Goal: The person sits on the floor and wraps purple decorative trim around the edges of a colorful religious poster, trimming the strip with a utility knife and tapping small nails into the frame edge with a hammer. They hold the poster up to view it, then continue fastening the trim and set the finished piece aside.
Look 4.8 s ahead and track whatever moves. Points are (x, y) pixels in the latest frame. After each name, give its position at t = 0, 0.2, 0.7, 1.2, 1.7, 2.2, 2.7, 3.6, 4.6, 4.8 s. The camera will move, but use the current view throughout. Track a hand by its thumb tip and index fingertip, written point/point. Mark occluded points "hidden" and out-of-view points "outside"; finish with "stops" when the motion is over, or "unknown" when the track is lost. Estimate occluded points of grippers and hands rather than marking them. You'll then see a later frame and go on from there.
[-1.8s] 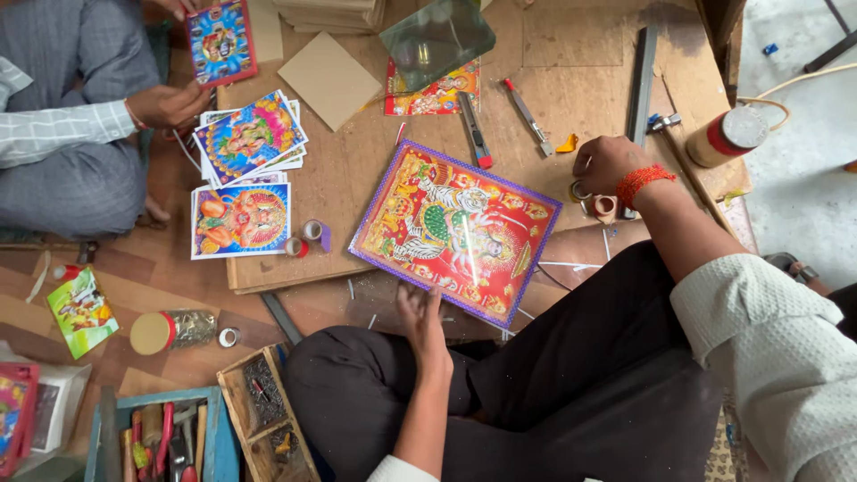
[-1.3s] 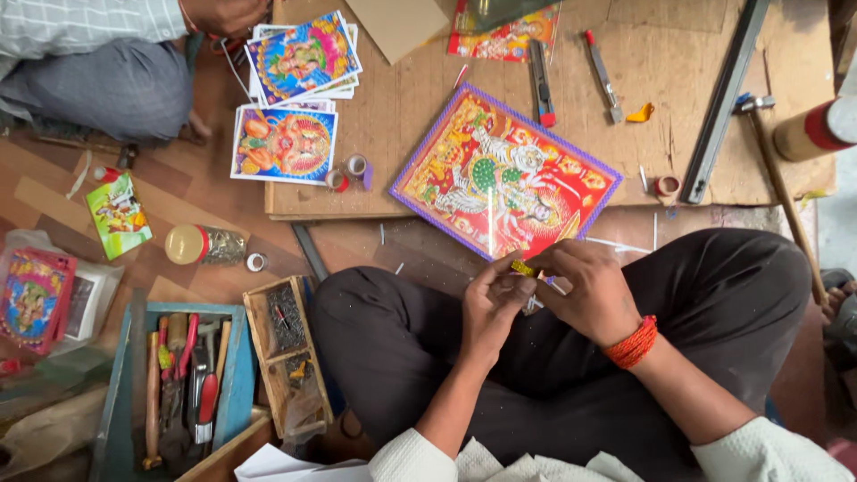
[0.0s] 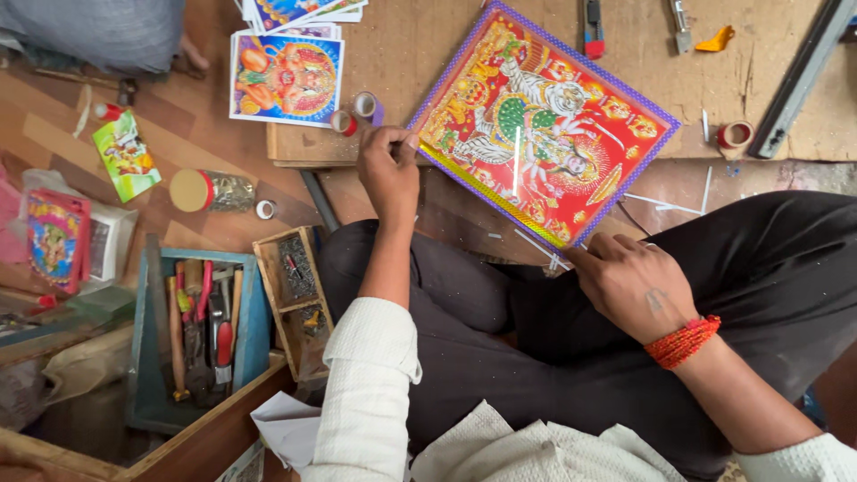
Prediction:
small roll of gold tape: hidden hidden hidden (562, 270) (560, 291) (501, 263) (501, 263) hidden (532, 236) (536, 239)
utility knife with red end: (592, 23) (592, 23) (592, 23) (592, 23) (592, 23) outside (672, 6) (515, 256) (518, 213) (515, 214)
left hand: (414, 136)/(407, 137) (410, 138)/(404, 140) (425, 144)/(386, 119) (443, 162)/(376, 144) (550, 262)/(468, 215) (516, 236)/(444, 187) (490, 210)/(449, 166) (482, 261)/(510, 254) (503, 237)/(498, 219) (499, 243)/(498, 218)
right hand: (581, 272)/(571, 254) (577, 275)/(568, 256) (570, 274)/(569, 253) (556, 266)/(569, 259) (555, 280)/(567, 269) (567, 21)/outside (622, 51)/(636, 1) (505, 278)/(485, 284) (529, 238)/(546, 235) (539, 235)/(549, 228)

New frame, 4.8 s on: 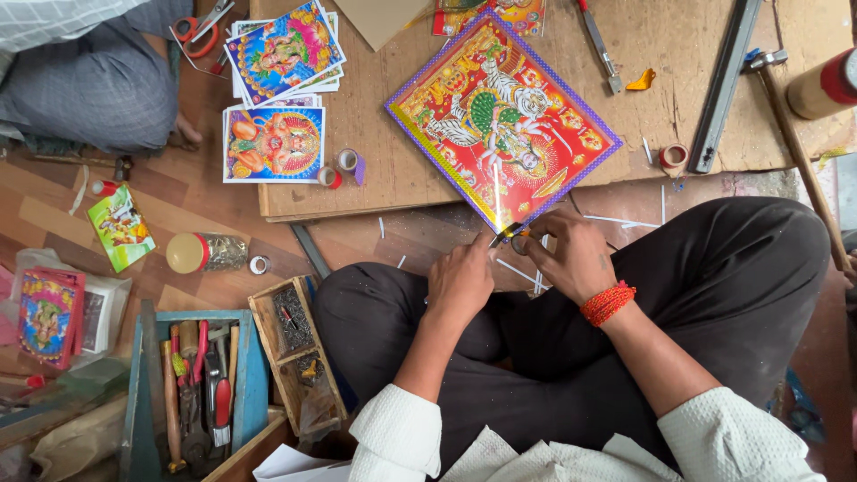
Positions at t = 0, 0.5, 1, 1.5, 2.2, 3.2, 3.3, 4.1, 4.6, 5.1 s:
framed goddess poster with purple trim: (502, 122) (502, 122) (502, 122) (499, 130) (525, 123) (533, 102) stops
small roll of gold tape: (522, 242) (525, 251) (519, 252) (579, 156) (552, 224) (544, 216) (548, 216) hidden hidden hidden
utility knife with red end: (502, 237) (491, 251) (493, 251) (475, 265) (414, 180) (422, 162) (399, 141) (406, 142) (401, 131) (404, 137)
left hand: (491, 256)/(487, 234) (484, 271)/(476, 266) (486, 270)/(477, 264) (478, 240)/(490, 238) (418, 151)/(425, 165) (450, 156)/(441, 163) (425, 140)/(416, 142) (423, 137)/(414, 138) (433, 135)/(397, 119) (445, 137)/(384, 101)
right hand: (525, 242)/(533, 235) (526, 249)/(533, 244) (515, 264)/(521, 246) (573, 152)/(589, 143) (554, 220)/(552, 214) (536, 229)/(539, 219) (539, 229)/(539, 216) (541, 216)/(532, 204) (539, 212)/(531, 201) (547, 212)/(544, 202)

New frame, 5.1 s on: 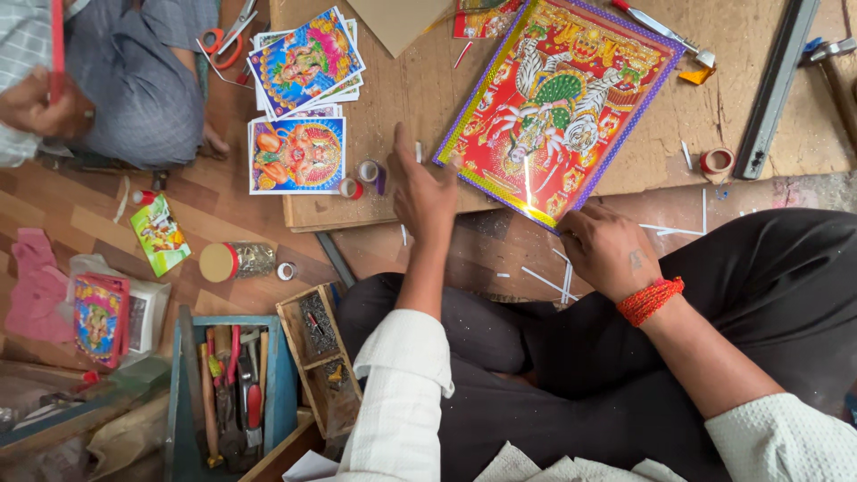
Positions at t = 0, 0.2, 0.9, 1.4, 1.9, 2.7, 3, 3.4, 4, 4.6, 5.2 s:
framed goddess poster with purple trim: (558, 108) (558, 108) (558, 108) (558, 108) (541, 117) (530, 147) (528, 141) (537, 132) stops
small roll of gold tape: hidden (575, 235) (572, 237) (567, 231) (615, 82) (613, 219) (584, 232) (569, 251) (565, 263) hidden hidden
utility knife with red end: (418, 155) (446, 172) (547, 233) (547, 239) (534, 259) (406, 203) (456, 201) (524, 267) (511, 261) (395, 148) (396, 145)
left hand: (459, 157)/(395, 124) (525, 199)/(453, 148) (539, 265)/(541, 221) (530, 279)/(535, 227) (539, 265)/(538, 249) (409, 166)/(407, 158) (468, 188)/(462, 182) (568, 263)/(559, 237) (551, 252)/(548, 259) (416, 137)/(406, 140) (414, 139)/(404, 144)
right hand: (566, 237)/(564, 226) (568, 240)/(570, 231) (567, 244)/(575, 220) (565, 228)/(569, 214) (607, 61)/(605, 46) (612, 219)/(607, 201) (586, 239)/(591, 219) (575, 264)/(572, 245) (564, 274)/(564, 258) (596, 243)/(590, 231) (596, 244)/(582, 231)

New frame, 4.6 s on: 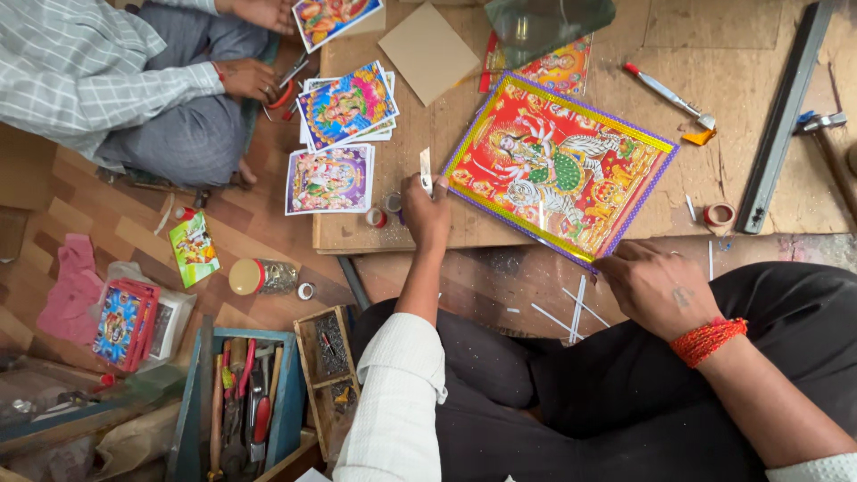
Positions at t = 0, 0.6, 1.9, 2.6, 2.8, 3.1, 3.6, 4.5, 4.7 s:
framed goddess poster with purple trim: (557, 170) (557, 170) (557, 170) (557, 170) (557, 170) (557, 170) (557, 170) (541, 198) (566, 198)
small roll of gold tape: hidden hidden hidden (612, 278) (612, 276) (613, 282) (625, 261) (617, 272) (590, 286)
utility knife with red end: (426, 179) (426, 176) (548, 240) (591, 282) (590, 278) (592, 278) (585, 281) (484, 338) (462, 271)
left hand: (446, 170)/(436, 172) (443, 173)/(433, 176) (604, 266)/(552, 212) (589, 290)/(586, 264) (593, 289)/(590, 266) (591, 293)/(591, 265) (585, 287)/(584, 268) (475, 291)/(471, 269) (466, 218)/(470, 218)
right hand: (609, 276)/(603, 265) (609, 277)/(596, 264) (610, 277)/(617, 266) (622, 284)/(612, 241) (615, 284)/(608, 245) (609, 286)/(599, 244) (624, 261)/(623, 245) (623, 265)/(618, 254) (597, 286)/(587, 279)

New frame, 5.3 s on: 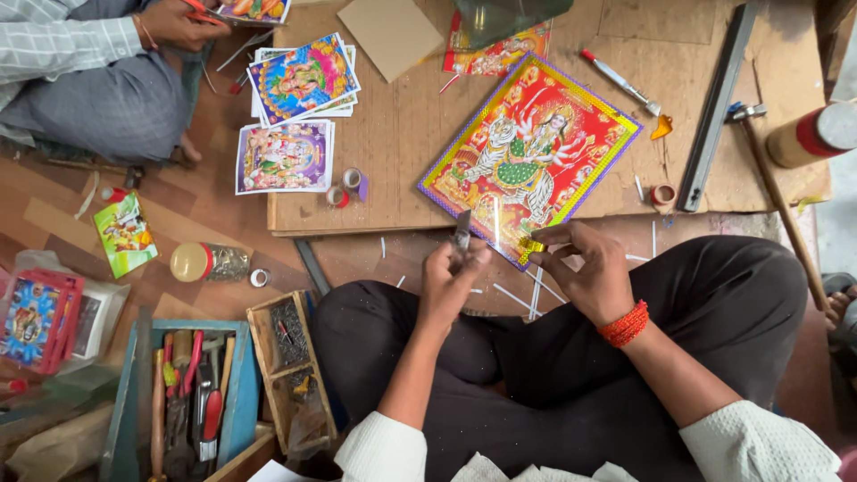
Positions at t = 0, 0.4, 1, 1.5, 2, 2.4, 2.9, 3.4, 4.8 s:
small roll of gold tape: (534, 248) (529, 254) hidden hidden hidden hidden (543, 266) (547, 269) (542, 263)
utility knife with red end: (461, 241) (483, 260) (410, 186) (409, 185) (408, 177) (401, 173) (499, 234) (400, 173) hidden
left hand: (485, 253)/(483, 247) (516, 261)/(510, 260) (429, 184)/(421, 186) (426, 184)/(418, 187) (439, 181)/(407, 168) (432, 172)/(393, 149) (536, 263)/(483, 204) (445, 197)/(382, 148) (506, 304)/(514, 251)
right hand: (534, 257)/(540, 237) (526, 269)/(536, 256) (538, 274)/(531, 264) (534, 275)/(528, 265) (531, 273)/(526, 261) (530, 270)/(531, 261) (533, 274)/(542, 252) (537, 277)/(548, 257) (533, 275)/(546, 248)

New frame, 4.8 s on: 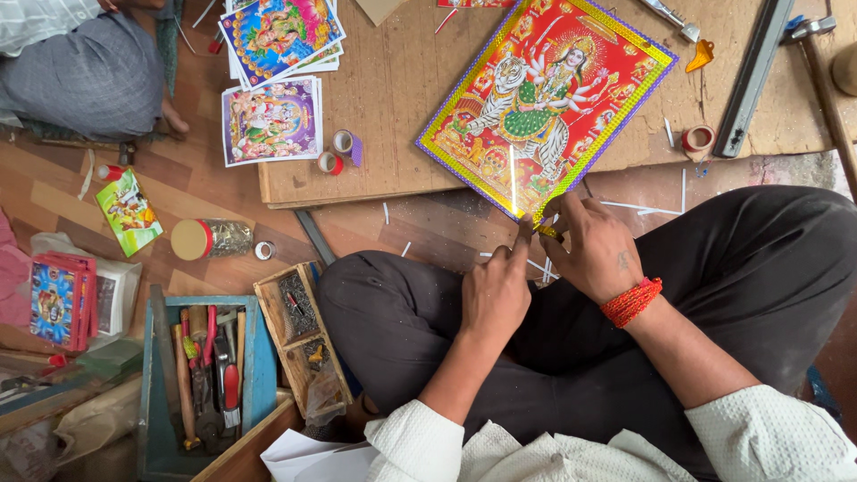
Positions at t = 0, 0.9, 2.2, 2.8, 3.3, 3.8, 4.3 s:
framed goddess poster with purple trim: (546, 106) (546, 106) (535, 106) (532, 114) (536, 97) (526, 159) (468, 100)
small roll of gold tape: (550, 232) (546, 247) (666, 68) (706, 73) (761, 80) stops
left hand: (515, 271)/(523, 214) (417, 143)/(377, 86) (501, 215)/(467, 193) (544, 225)/(538, 216) (559, 229)/(554, 234) (433, 180)/(421, 154) (416, 178)/(381, 124)
right hand: (544, 239)/(558, 209) (546, 245)/(540, 208) (643, 72)/(652, 51) (630, 64)/(633, 36) (599, 84)/(602, 47) (637, 94)/(618, 84) (463, 132)/(498, 32)

